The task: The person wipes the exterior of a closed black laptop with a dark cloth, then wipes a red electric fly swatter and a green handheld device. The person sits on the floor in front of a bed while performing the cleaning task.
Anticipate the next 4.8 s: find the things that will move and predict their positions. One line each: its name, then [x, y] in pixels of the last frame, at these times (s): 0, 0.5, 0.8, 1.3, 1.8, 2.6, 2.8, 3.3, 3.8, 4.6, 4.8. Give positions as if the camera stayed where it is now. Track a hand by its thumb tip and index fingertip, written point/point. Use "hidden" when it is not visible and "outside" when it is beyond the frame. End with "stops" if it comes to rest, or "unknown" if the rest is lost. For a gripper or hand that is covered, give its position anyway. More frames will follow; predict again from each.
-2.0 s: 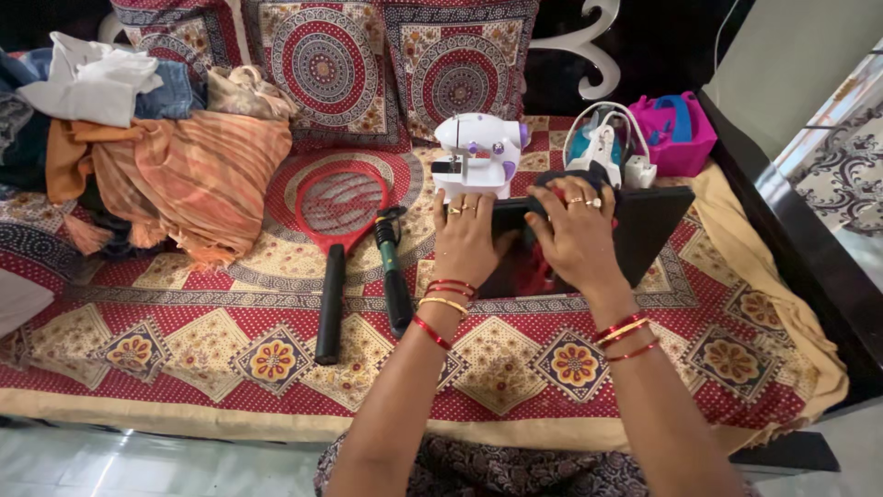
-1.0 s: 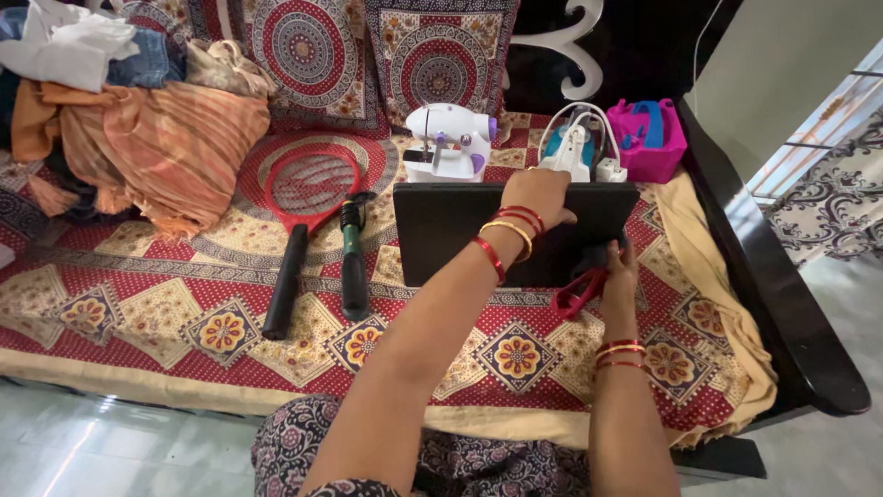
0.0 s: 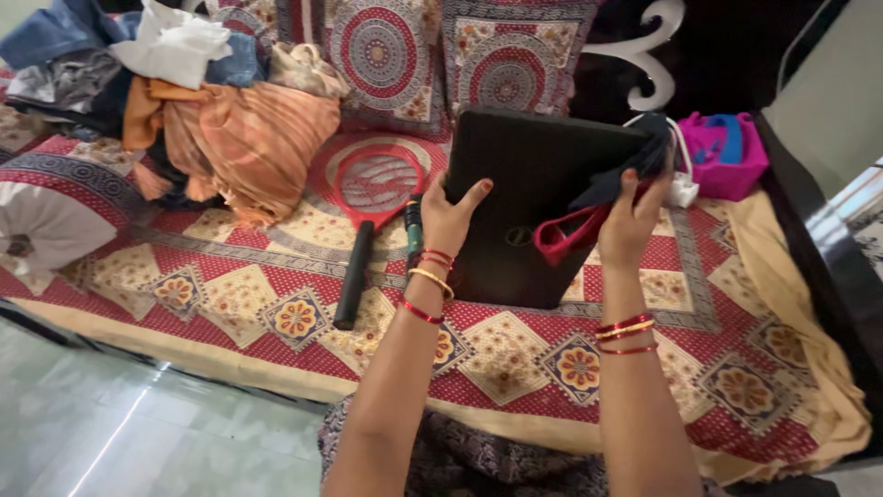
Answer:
black Dell laptop: [538, 204] [536, 201] [542, 181] [569, 204] [551, 192] [567, 250] [563, 246] [564, 245] [576, 244] [564, 241] [576, 245]
dark cloth with red trim: [607, 193] [566, 269] [617, 229] [630, 255] [622, 234] [561, 236] [560, 222] [621, 240] [516, 204] [618, 232] [666, 247]
left hand: [489, 181]/[475, 172] [478, 181]/[464, 167] [481, 188]/[460, 176] [478, 183]/[442, 140] [511, 227]/[501, 220] [550, 263]/[539, 272] [524, 215]/[521, 193] [523, 225]/[524, 176] [479, 206]/[476, 148] [544, 236]/[553, 186] [573, 236]/[573, 189]
right hand: [630, 169]/[667, 143] [592, 235]/[610, 219] [627, 196]/[645, 173] [639, 223]/[659, 201] [619, 202]/[650, 170] [565, 228]/[561, 193] [564, 222]/[559, 188] [626, 243]/[630, 203] [527, 209]/[521, 176] [621, 238]/[630, 200] [671, 241]/[694, 209]

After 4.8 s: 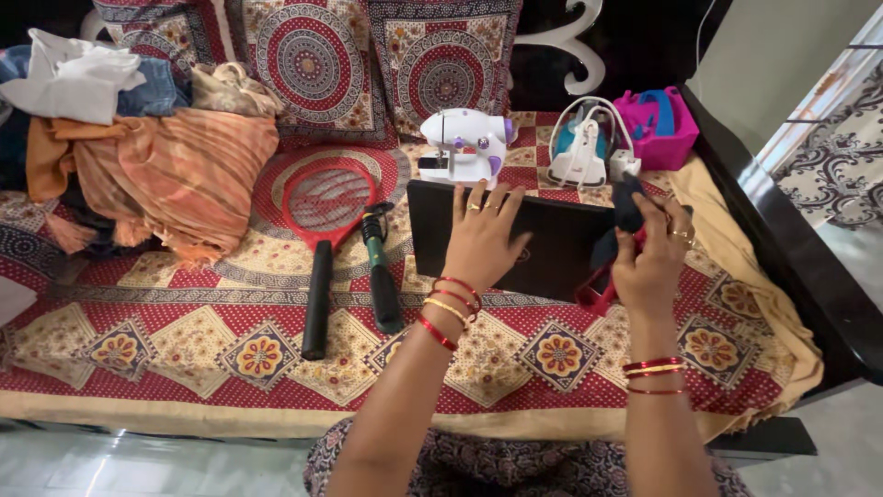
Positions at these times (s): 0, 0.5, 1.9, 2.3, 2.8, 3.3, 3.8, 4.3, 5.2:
black Dell laptop: [531, 244] [522, 234] [493, 213] [488, 214] [465, 206] [470, 209] [472, 208] [469, 207] [480, 200]
dark cloth with red trim: [617, 235] [577, 294] [446, 166] [569, 170] [516, 266] [524, 246] [513, 261] [510, 164] [434, 178]
left hand: [527, 236]/[520, 189] [588, 231]/[581, 197] [437, 207]/[424, 190] [433, 199]/[417, 185] [404, 193]/[392, 177] [409, 193]/[397, 177] [412, 193]/[401, 182] [393, 194]/[393, 180] [358, 206]/[387, 184]
right hand: [620, 228]/[637, 194] [614, 265]/[632, 250] [466, 179]/[436, 131] [575, 148]/[590, 100] [527, 246]/[547, 224] [533, 217]/[550, 193] [494, 272]/[536, 239] [488, 198]/[487, 158] [433, 216]/[405, 192]

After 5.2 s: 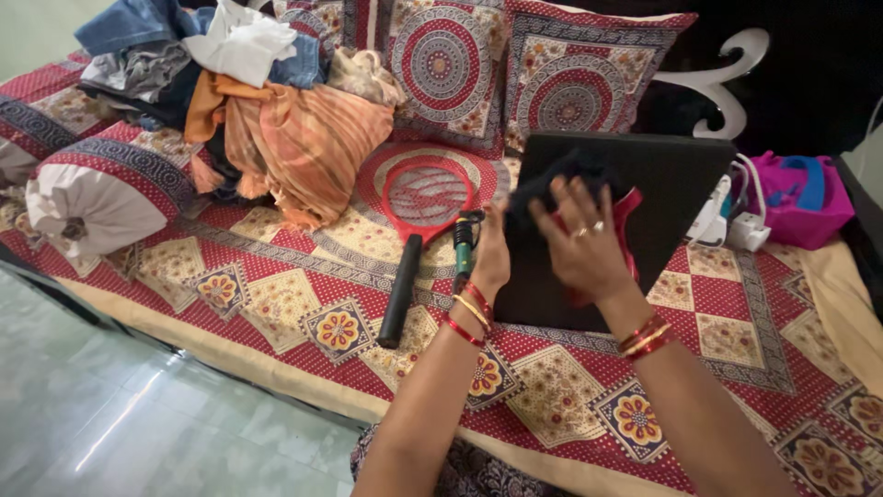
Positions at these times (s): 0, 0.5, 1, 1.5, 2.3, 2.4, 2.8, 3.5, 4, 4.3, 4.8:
black Dell laptop: [607, 228] [607, 234] [611, 230] [613, 231] [614, 230] [620, 233] [665, 226] [657, 338] [646, 326] [653, 327] [652, 336]
dark cloth with red trim: [568, 196] [642, 267] [566, 259] [664, 208] [679, 263] [707, 266] [824, 328] [807, 350] [748, 366] [737, 337] [585, 338]
left hand: [484, 206]/[511, 190] [532, 209]/[535, 196] [518, 203]/[533, 198] [526, 201]/[524, 226] [559, 235]/[550, 203] [563, 233]/[552, 203] [614, 253]/[603, 223] [712, 387]/[718, 355] [687, 406]/[687, 345] [600, 320]/[572, 277] [544, 267]/[539, 266]
right hand: [554, 233]/[536, 203] [646, 312]/[611, 280] [560, 299]/[525, 277] [634, 244]/[615, 220] [680, 300]/[655, 277] [703, 299]/[689, 271] [848, 329]/[879, 299] [825, 338]/[833, 304] [755, 354]/[753, 325] [708, 337]/[728, 318] [542, 323]/[540, 304]

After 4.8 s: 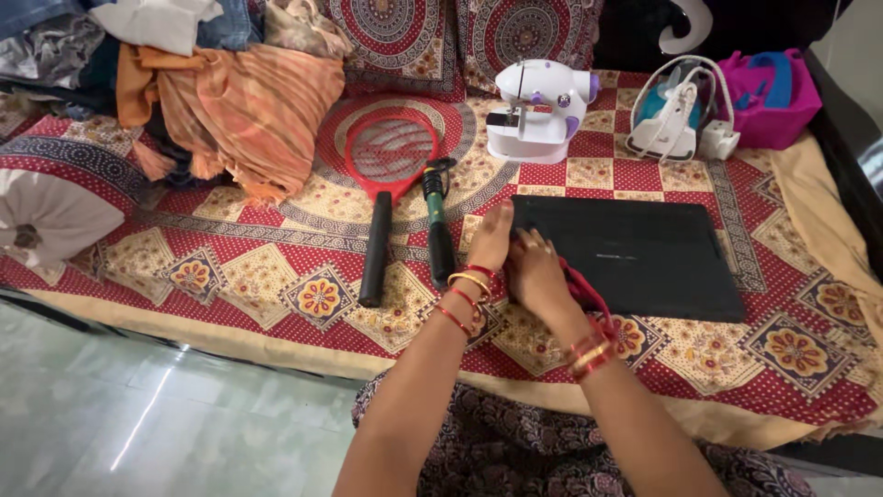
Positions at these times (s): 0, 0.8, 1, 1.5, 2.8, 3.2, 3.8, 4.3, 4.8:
dark cloth with red trim: [555, 269] [691, 223] [706, 251] [611, 302] [540, 221] [634, 212] [716, 262] [568, 289] [685, 299]
left hand: [506, 205]/[503, 205] [537, 216]/[522, 214] [534, 215]/[521, 213] [525, 208]/[521, 213] [511, 205]/[493, 201] [524, 208]/[502, 204] [524, 208]/[509, 205] [520, 207]/[510, 211] [522, 209]/[517, 217]
right hand: [510, 262]/[507, 243] [679, 225]/[686, 204] [693, 251]/[701, 229] [561, 279]/[559, 252] [509, 229]/[507, 206] [619, 208]/[618, 188] [696, 260]/[700, 236] [527, 289]/[517, 257] [680, 291]/[675, 262]

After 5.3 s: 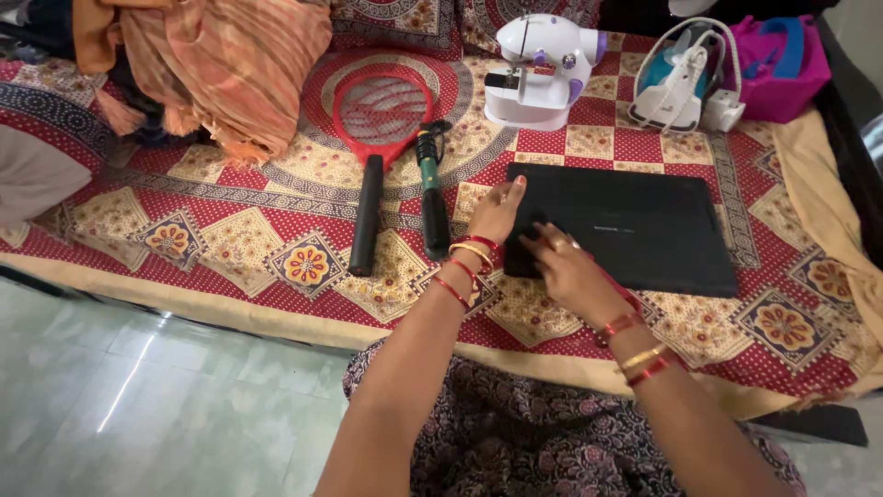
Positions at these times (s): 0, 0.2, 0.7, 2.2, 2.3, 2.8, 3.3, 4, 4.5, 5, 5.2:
black Dell laptop: [617, 229] [621, 222] [626, 204] [720, 208] [757, 184] outside [835, 244] [842, 217] [828, 216] [878, 206] [858, 208]
dark cloth with red trim: [552, 242] [543, 210] [662, 201] [716, 288] [716, 283] [843, 265] [813, 342] [806, 346] [852, 280] [801, 266] [770, 243]
left hand: [521, 181]/[513, 188] [522, 182]/[510, 187] [528, 186]/[506, 186] [587, 160]/[577, 142] [615, 133]/[606, 110] [857, 210]/outside [843, 310]/[875, 282] [777, 297]/[826, 261] [778, 309]/[780, 295] [717, 231]/[680, 197] [673, 210]/[672, 200]
right hand: [544, 265]/[523, 239] [532, 221]/[519, 203] [652, 195]/[650, 173] [730, 269]/[733, 245] [732, 270]/[736, 248] outside outside [847, 297]/[856, 294] [872, 228]/outside [777, 240]/[813, 212] [735, 241]/[745, 212]

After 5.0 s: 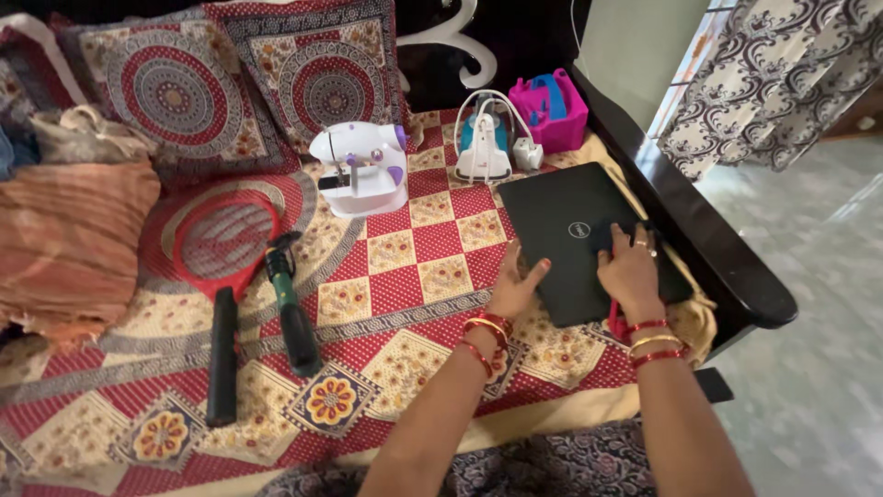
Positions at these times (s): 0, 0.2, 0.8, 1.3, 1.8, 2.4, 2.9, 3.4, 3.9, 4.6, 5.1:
black Dell laptop: [586, 239] [588, 238] [550, 208] [545, 223] [520, 320] stops
dark cloth with red trim: [624, 269] [594, 257] [595, 192] [526, 222] [503, 267] [495, 314] [498, 317] [527, 303] [549, 305] [445, 308] [353, 352]
red electric fly swatter: [226, 276] [226, 276] [226, 276] [226, 276] [226, 276] [208, 278] [213, 269] [247, 232] [461, 246] [449, 264] [431, 280]
green and black handheld device: [290, 301] [290, 301] [290, 301] [290, 301] [290, 301] [290, 301] [290, 301] [290, 301] [290, 301] [290, 301] [264, 307]
left hand: [547, 262]/[516, 238] [514, 251]/[515, 240] [511, 251]/[517, 239] [505, 259]/[510, 248] [426, 265]/[416, 253] [218, 326]/[193, 328] [205, 332]/[196, 331] [266, 317]/[246, 317] [429, 344]/[411, 318] [398, 339]/[388, 311] [313, 307]/[298, 294]
right hand: [599, 253]/[615, 224] [570, 263]/[568, 236] [583, 191]/[587, 172] [512, 223]/[505, 201] [506, 281]/[487, 256] [493, 299]/[475, 268] [503, 310]/[492, 275] [538, 290]/[530, 255] [561, 287]/[555, 252] [448, 301]/[434, 274] [361, 378]/[337, 352]

